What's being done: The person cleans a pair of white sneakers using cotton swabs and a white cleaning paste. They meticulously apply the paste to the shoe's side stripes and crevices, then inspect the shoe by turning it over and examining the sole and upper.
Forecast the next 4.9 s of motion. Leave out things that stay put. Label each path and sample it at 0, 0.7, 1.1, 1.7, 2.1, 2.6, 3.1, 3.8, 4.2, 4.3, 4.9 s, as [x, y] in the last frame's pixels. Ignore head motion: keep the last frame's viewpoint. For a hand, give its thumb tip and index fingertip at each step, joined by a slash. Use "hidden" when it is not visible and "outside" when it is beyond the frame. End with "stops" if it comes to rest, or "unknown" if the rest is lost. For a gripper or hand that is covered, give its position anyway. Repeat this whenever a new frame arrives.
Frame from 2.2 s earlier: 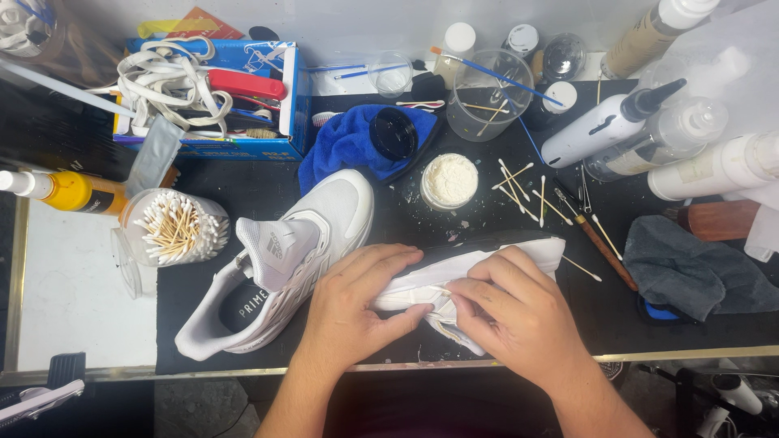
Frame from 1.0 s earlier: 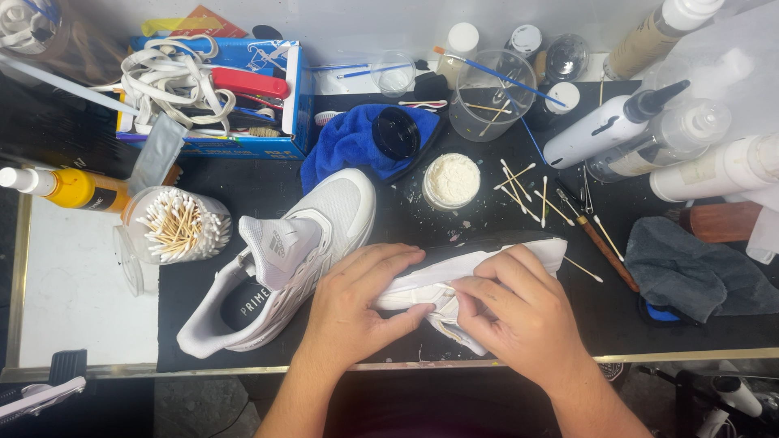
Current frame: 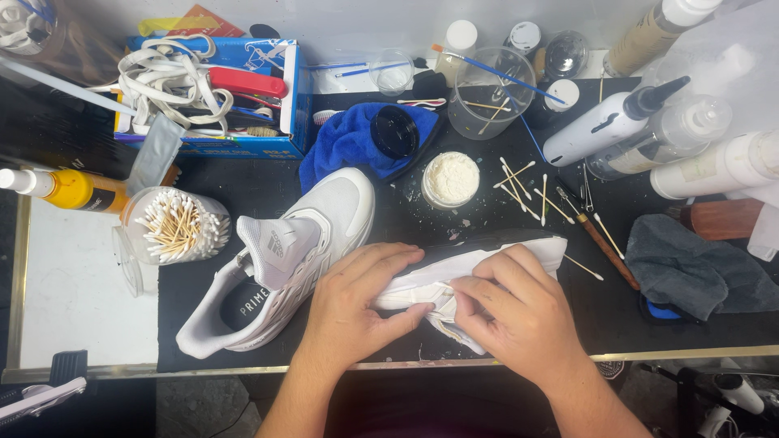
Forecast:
white sneaker: [453, 286] [466, 294] [472, 293] [472, 293] [474, 293] [473, 293] [464, 289] stops
cotton swab: [450, 285] [520, 260] [530, 269] [534, 267] [528, 271] [527, 271] [459, 295] [445, 291] [446, 291] [449, 290] [455, 291]
left hand: [427, 307]/[418, 255] [441, 293]/[421, 254] [443, 287]/[427, 253] [441, 325]/[450, 283] [443, 328]/[442, 294] [441, 317]/[440, 284] [441, 318]/[409, 258] [437, 308]/[411, 257] unknown
right hand: [460, 295]/[458, 284] [515, 277]/[518, 266] [514, 278]/[521, 267] [519, 274]/[526, 265] [520, 275]/[527, 264] [520, 277]/[526, 266] [468, 305]/[466, 290] [455, 299]/[454, 288] [457, 300]/[458, 290] [459, 299]/[460, 288] [463, 299]/[466, 289]

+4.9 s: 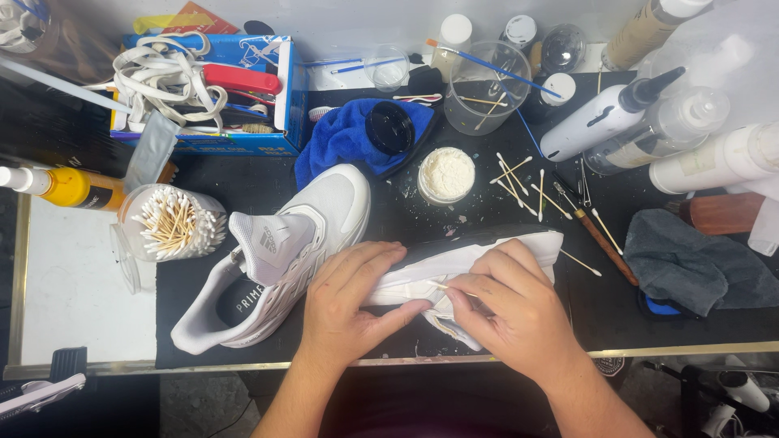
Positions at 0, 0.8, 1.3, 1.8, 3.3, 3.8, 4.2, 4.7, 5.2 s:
cotton swab: [442, 286] hidden hidden [439, 283] [508, 266] [511, 268] [453, 288] [434, 285] [441, 283]
left hand: [425, 302]/[399, 252] [424, 303]/[398, 253] [422, 303]/[398, 253] [422, 300]/[398, 252] [438, 280]/[418, 250] [390, 289]/[391, 268] [401, 263]/[402, 241] [376, 256]/[388, 258] [379, 257]/[389, 259]
right hand: [450, 294]/[453, 285] [466, 189]/[471, 185] [461, 183]/[466, 177] [453, 290]/[450, 275] [495, 270]/[493, 264] [498, 271]/[496, 265] [457, 290]/[461, 279] [442, 292]/[444, 281] [448, 288]/[449, 278]

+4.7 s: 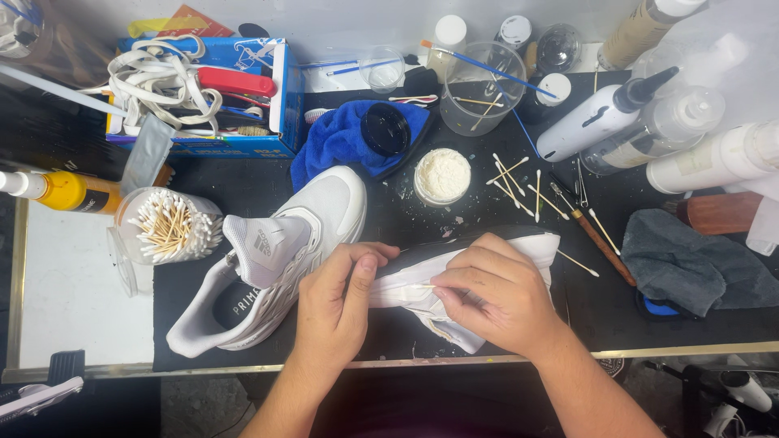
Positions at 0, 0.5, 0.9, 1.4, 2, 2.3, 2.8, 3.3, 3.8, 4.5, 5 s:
white sneaker: [444, 285] [444, 285] [446, 285] [447, 283] [454, 291] [454, 290] [453, 290] [451, 290] [447, 291] [445, 291] [433, 306]
cotton swab: [428, 286] [436, 284] [433, 283] [437, 282] [496, 273] [497, 272] [496, 274] [496, 273] [495, 275] [502, 269] [565, 255]
left hand: [370, 258]/[383, 259] [373, 258]/[384, 260] [375, 259]/[384, 259] [377, 260]/[385, 262] [435, 279]/[420, 250] [412, 289]/[418, 253] [436, 279]/[429, 246] [415, 315]/[429, 267] [424, 335]/[426, 292] [413, 322]/[370, 264] [351, 300]/[336, 242]
right hand: [437, 293]/[439, 281] [443, 289]/[444, 279] [443, 288]/[441, 278] [449, 287]/[448, 277] [480, 277]/[483, 269] [481, 277]/[486, 270] [479, 280]/[484, 271] [481, 278]/[483, 270] [478, 281]/[483, 270] [488, 273]/[487, 263] [588, 284]/[577, 285]

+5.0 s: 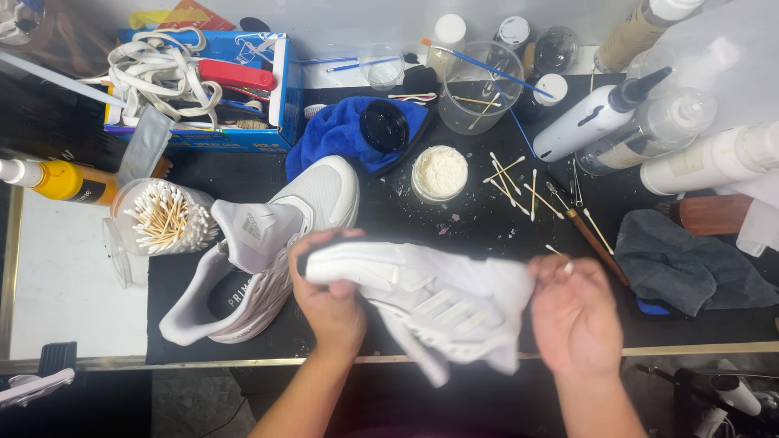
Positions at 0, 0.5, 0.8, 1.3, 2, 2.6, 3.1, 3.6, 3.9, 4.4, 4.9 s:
white sneaker: [426, 298] [387, 323] [379, 324] [401, 302] [417, 296] [392, 324] [384, 336] [384, 336] [384, 336] [384, 336] [384, 308]
white sneaker: [265, 248] [265, 248] [265, 248] [265, 248] [265, 248] [265, 248] [265, 248] [271, 262] [326, 238] [659, 278] [476, 323]
cotton swab: [557, 253] [523, 304] [512, 298] [490, 308] [477, 292] [521, 251] stops
left hand: [346, 291]/[332, 236] [395, 200]/[423, 191] [400, 207]/[430, 199] [378, 197]/[405, 183] [377, 195]/[402, 183] [431, 223]/[409, 213] [282, 299]/[243, 298] [257, 317]/[220, 314] [301, 317]/[272, 292] [367, 390]/[395, 333] [338, 357]/[351, 276]
right hand: [579, 282]/[568, 283] [519, 312]/[516, 302] [501, 302]/[500, 291] [476, 305]/[473, 294] [456, 281]/[461, 275] [517, 254]/[518, 245] [512, 260]/[519, 241] [520, 265]/[525, 257] [473, 311]/[507, 238] [682, 372]/[608, 263] [518, 365]/[514, 315]

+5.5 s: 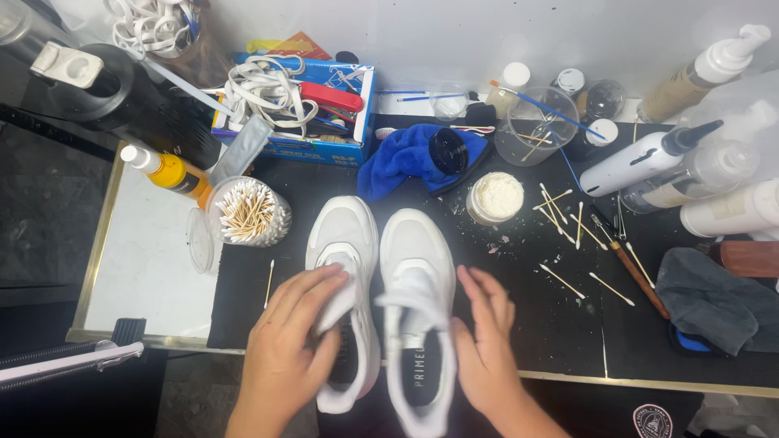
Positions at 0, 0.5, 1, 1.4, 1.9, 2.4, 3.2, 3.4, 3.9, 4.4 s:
white sneaker: [343, 298] [341, 300] [339, 295] [339, 295] [342, 297] [343, 296] [350, 330] [361, 340] stops
white sneaker: [417, 310] [421, 309] [420, 309] [419, 310] [418, 310] [421, 310] [419, 262] stops
left hand: [327, 329]/[340, 282] [312, 314]/[326, 301] [342, 296]/[327, 305] [360, 294]/[348, 297] [360, 296]/[347, 295] [359, 295]/[346, 292] [302, 352]/[307, 322] [307, 399]/[324, 359] [320, 417]/[341, 391] [320, 417]/[338, 380]
right hand: [456, 324]/[463, 272] [459, 324]/[435, 307] [456, 315]/[442, 307] [440, 343]/[413, 299] [441, 351]/[417, 320] [447, 347]/[411, 317] [450, 298]/[450, 252] [461, 295]/[460, 263] [474, 303]/[481, 278] [472, 303]/[476, 276]

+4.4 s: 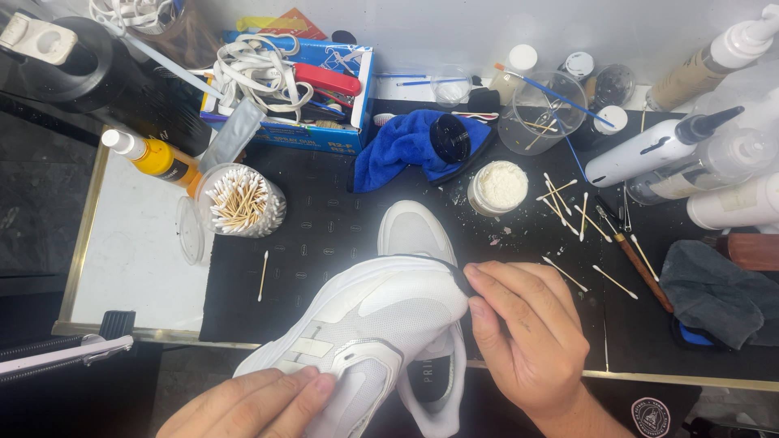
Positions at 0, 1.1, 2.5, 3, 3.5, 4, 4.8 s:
white sneaker: [359, 341] [383, 366] [369, 358] [367, 362] [366, 363] [376, 355] [372, 351]
left hand: [313, 413]/[331, 376] [319, 431]/[336, 388] [330, 430]/[351, 399] [330, 432]/[351, 401] [333, 432]/[353, 403] [327, 427]/[344, 388] [330, 421]/[349, 382]
right hand: [472, 296]/[476, 268] [502, 329]/[452, 295] [493, 329]/[456, 286] [490, 332]/[455, 290] [489, 328]/[457, 288] [496, 315]/[454, 277] [485, 315]/[454, 278]

